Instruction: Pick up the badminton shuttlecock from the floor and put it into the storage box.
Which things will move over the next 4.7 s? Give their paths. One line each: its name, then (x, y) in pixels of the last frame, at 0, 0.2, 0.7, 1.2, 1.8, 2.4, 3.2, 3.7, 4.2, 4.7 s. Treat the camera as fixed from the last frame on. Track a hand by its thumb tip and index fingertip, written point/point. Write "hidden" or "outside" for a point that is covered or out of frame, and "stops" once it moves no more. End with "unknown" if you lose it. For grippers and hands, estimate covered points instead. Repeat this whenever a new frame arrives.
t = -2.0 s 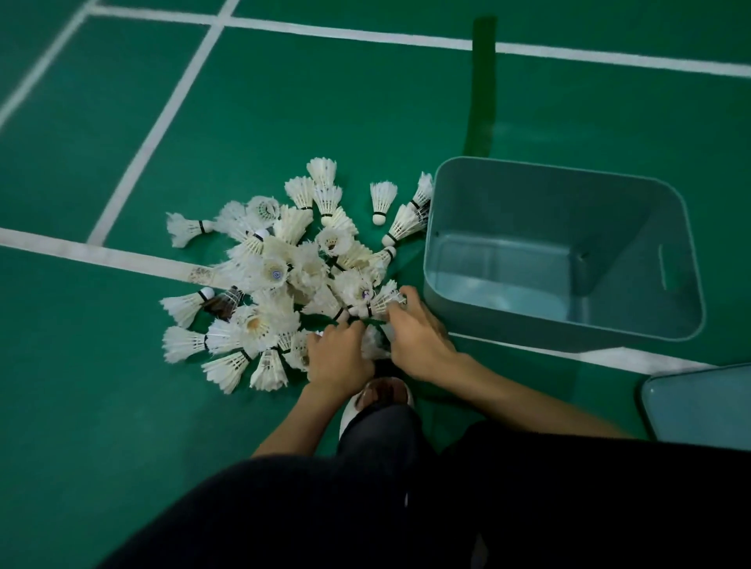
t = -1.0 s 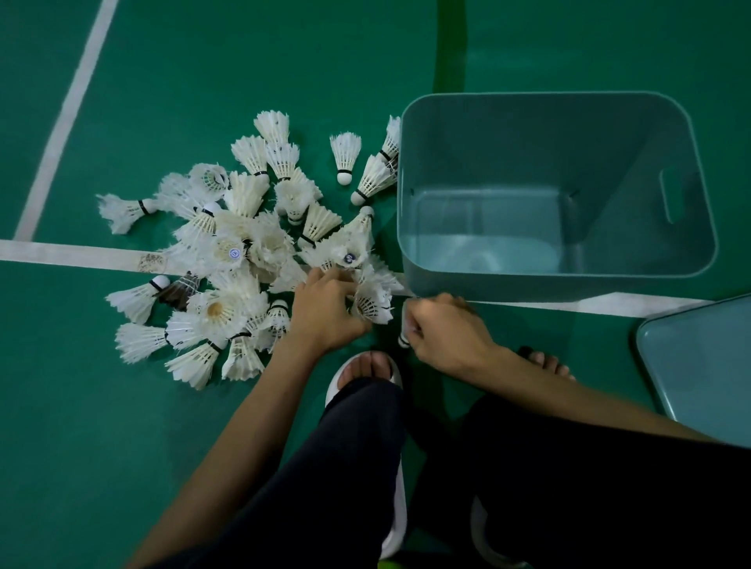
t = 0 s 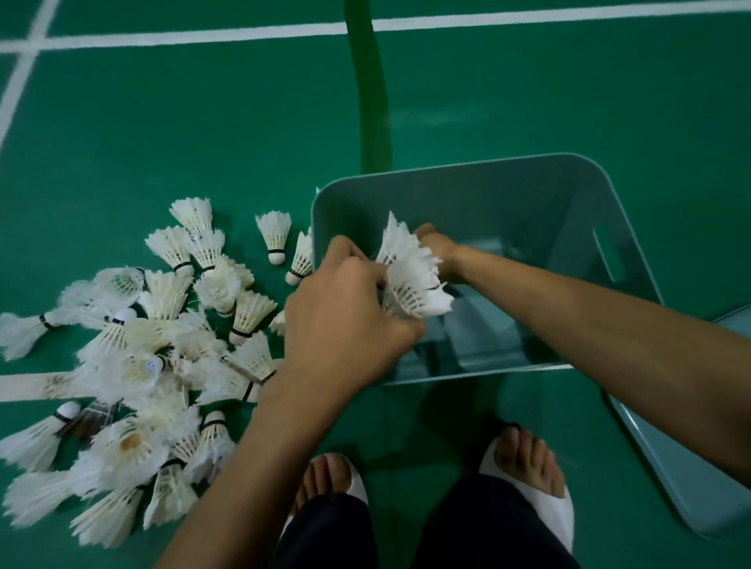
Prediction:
white shuttlecock: (379, 281) (384, 258) (376, 263) stops
white feather shuttlecock: (397, 244) (414, 273) (415, 269) (446, 259) (394, 258) hidden hidden hidden hidden (398, 258)
white feather shuttlecock: (417, 291) (427, 312) (425, 304) (415, 320) (430, 302) (443, 271) (413, 257) stops
white feather shuttlecock: hidden hidden hidden hidden hidden hidden hidden hidden (292, 413) (311, 373)
left hand: (424, 312)/(397, 296) (429, 330)/(397, 318) (420, 323)/(398, 292) (406, 352)/(392, 334) (422, 327)/(409, 307) (432, 300)/(413, 276) (388, 287)/(392, 275) (387, 278)/(392, 274) (238, 381)/(249, 362) (289, 436)/(259, 437)
right hand: (416, 259)/(407, 255) (410, 270)/(401, 275) (412, 251)/(428, 266) (456, 255)/(459, 254) (389, 240)/(398, 253) (450, 274)/(459, 283) (418, 262)/(426, 259) (448, 224)/(457, 228) (278, 332)/(292, 374) (308, 428)/(299, 388)

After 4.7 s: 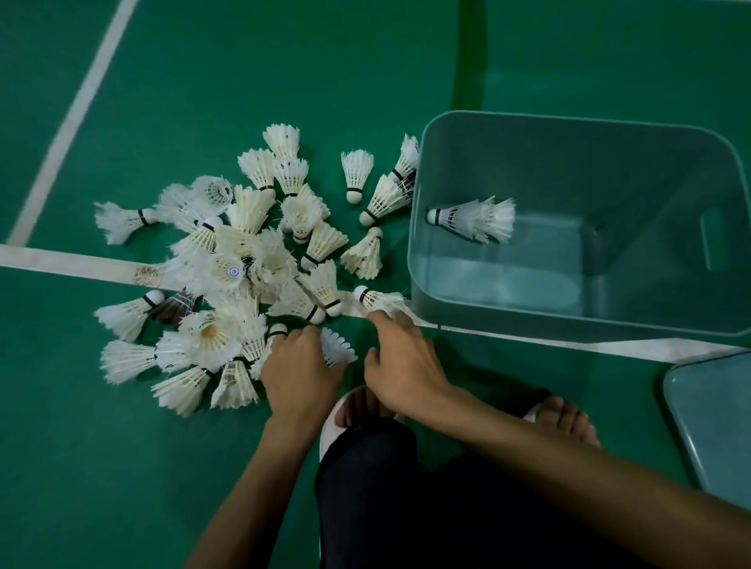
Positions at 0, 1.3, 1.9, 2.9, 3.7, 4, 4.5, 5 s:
white feather shuttlecock: (380, 303) (545, 82) (540, 215) hidden (515, 219) stops
white plastic shuttlecock: (336, 348) (456, 150) (504, 258) (555, 213) (505, 268) (502, 259) (494, 255) (516, 238)
white feather shuttlecock: (323, 287) (408, 129) hidden (573, 239) (568, 221) (534, 221) (536, 219) (533, 224)
left hand: (345, 359)/(319, 353) (464, 164)/(425, 160) (498, 276)/(485, 246) (577, 203)/(558, 214) (497, 269)/(480, 247) (489, 268)/(480, 244) (481, 251)/(473, 236) (508, 255)/(495, 239)
right hand: (371, 350)/(366, 315) (571, 116)/(552, 144) (546, 212)/(553, 214) (581, 251)/(543, 218) (589, 213)/(588, 218) (550, 213)/(542, 211) (551, 207)/(542, 211) (554, 197)/(558, 209)

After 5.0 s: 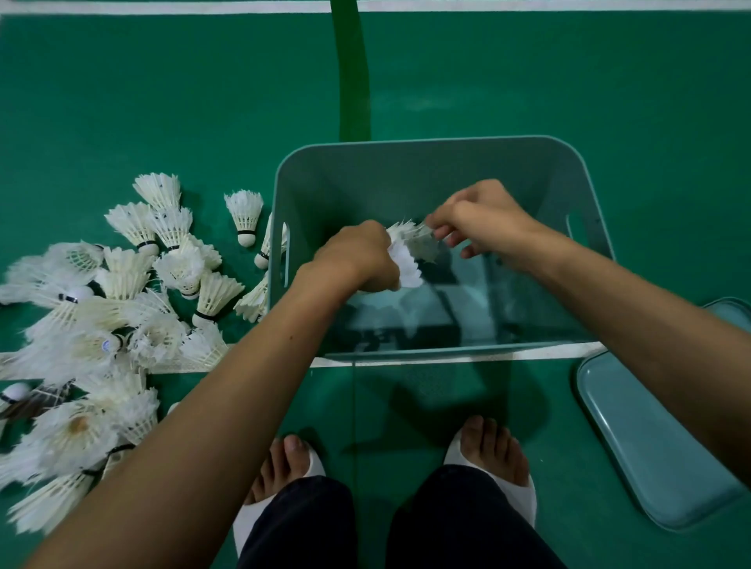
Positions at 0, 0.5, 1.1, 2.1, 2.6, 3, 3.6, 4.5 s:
white plastic shuttlecock: (404, 264) (478, 230) (447, 237) (447, 247) stops
white feather shuttlecock: (204, 345) (204, 345) (204, 345) (204, 345) (204, 345) (206, 353) (208, 367) (317, 198)
white feather shuttlecock: (169, 435) (169, 435) (169, 435) (169, 435) (169, 435) (169, 435) (180, 436) (225, 287)
white feather shuttlecock: (255, 300) (255, 300) (255, 300) (255, 300) (255, 300) (255, 300) (255, 300) (270, 290)
left hand: (398, 283)/(382, 269) (388, 274)/(356, 234) (372, 265)/(371, 255) (370, 264)/(370, 247) (336, 253)/(345, 236) (116, 394)/(111, 392) (186, 453)/(168, 436) (284, 304)/(250, 292)
right hand: (430, 219)/(438, 230) (496, 221)/(499, 227) (452, 231)/(446, 226) (449, 236)/(450, 231) (361, 210)/(361, 225) (150, 360)/(147, 359) (218, 370)/(214, 349) (337, 179)/(342, 183)

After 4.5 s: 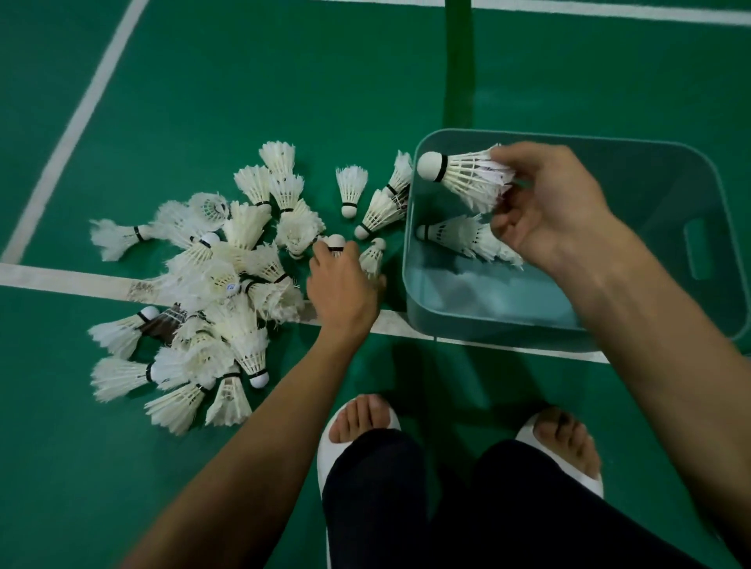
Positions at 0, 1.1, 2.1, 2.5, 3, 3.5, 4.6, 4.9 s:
white feather shuttlecock: (466, 175) (571, 242) (562, 242) (562, 255) stops
white feather shuttlecock: (334, 250) (470, 198) (501, 228) (504, 214) (530, 185) (464, 296) (447, 285) (447, 285)
white feather shuttlecock: (371, 259) (502, 239) (484, 248) (485, 229) (486, 200) (487, 166) (514, 243) (521, 244)
left hand: (382, 273)/(353, 258) (518, 242)/(483, 233) (517, 231)/(478, 228) (524, 216)/(475, 209) (548, 176)/(518, 202) (478, 197)/(487, 152) (524, 257)/(512, 229) (509, 245)/(503, 218)
right hand: (486, 160)/(490, 164) (583, 226)/(571, 224) (563, 227)/(561, 228) (601, 210)/(600, 212) (550, 206)/(549, 210) (476, 280)/(477, 277) (539, 218)/(543, 241) (533, 239)/(529, 251)

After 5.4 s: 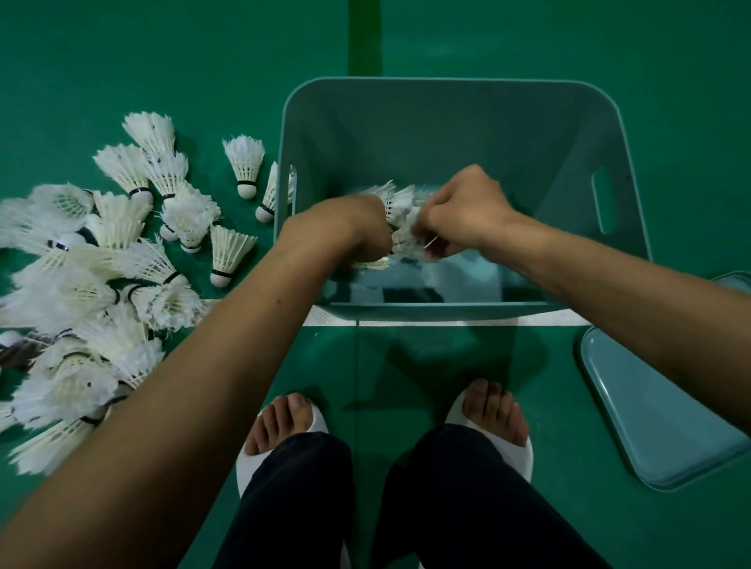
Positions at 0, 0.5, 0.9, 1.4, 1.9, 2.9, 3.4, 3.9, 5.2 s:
white feather shuttlecock: (407, 238) (380, 258) (382, 270) stops
frayed white feather shuttlecock: (165, 303) (165, 303) (165, 303) (165, 303) (162, 308) (218, 297) (177, 271) (261, 192) (438, 261)
white feather shuttlecock: hidden hidden hidden (127, 377) (119, 367) (101, 306) (82, 299) hidden (416, 195)
frayed white feather shuttlecock: hidden hidden hidden (98, 343) (99, 334) (109, 334) (75, 350) (99, 251) (356, 170)
left hand: (360, 244)/(364, 238) (355, 243)/(358, 248) (173, 244)/(191, 238) (153, 378)/(93, 400) (148, 378)/(101, 381) (135, 326)/(113, 340) (128, 311)/(99, 347) (160, 238)/(135, 264) (409, 192)/(399, 189)
right hand: (421, 232)/(418, 237) (387, 245)/(392, 248) (263, 120)/(280, 165) (164, 350)/(155, 352) (169, 329)/(172, 332) (212, 290)/(201, 278) (167, 274)/(164, 253) (268, 167)/(271, 140) (442, 241)/(443, 233)

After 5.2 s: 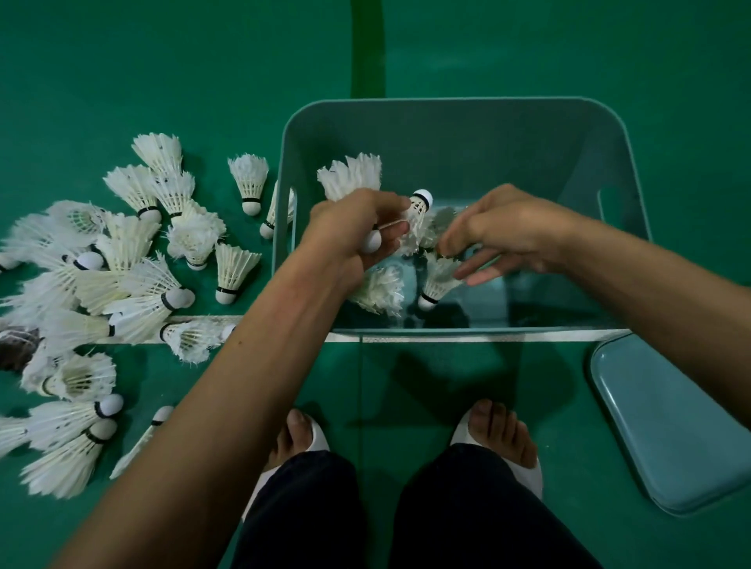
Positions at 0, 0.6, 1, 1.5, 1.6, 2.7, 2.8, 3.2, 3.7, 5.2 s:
frayed white feather shuttlecock: (439, 279) (447, 291) (389, 289) (398, 288) (398, 288) hidden hidden hidden hidden hidden
white feather shuttlecock: (414, 216) (404, 212) (412, 214) (428, 213) (426, 194) (417, 280) (417, 277) (419, 267) stops
frayed white feather shuttlecock: (354, 191) (347, 187) (355, 193) (376, 188) (384, 191) hidden hidden (390, 240) (443, 244) (444, 257)
left hand: (408, 212)/(398, 209) (399, 213)/(391, 206) (405, 219)/(398, 208) (426, 218)/(425, 209) (432, 227)/(432, 216) (381, 325)/(364, 311) (385, 319)/(366, 296) (387, 292)/(371, 270) (417, 260)/(413, 237) (359, 257)/(371, 253)
right hand: (443, 259)/(444, 250) (448, 283)/(463, 276) (408, 287)/(404, 290) (445, 207)/(434, 256) (440, 218)/(427, 250) (437, 276)/(440, 273) (432, 268)/(438, 266) (440, 258)/(443, 257) (426, 218)/(446, 241) (448, 227)/(478, 237)

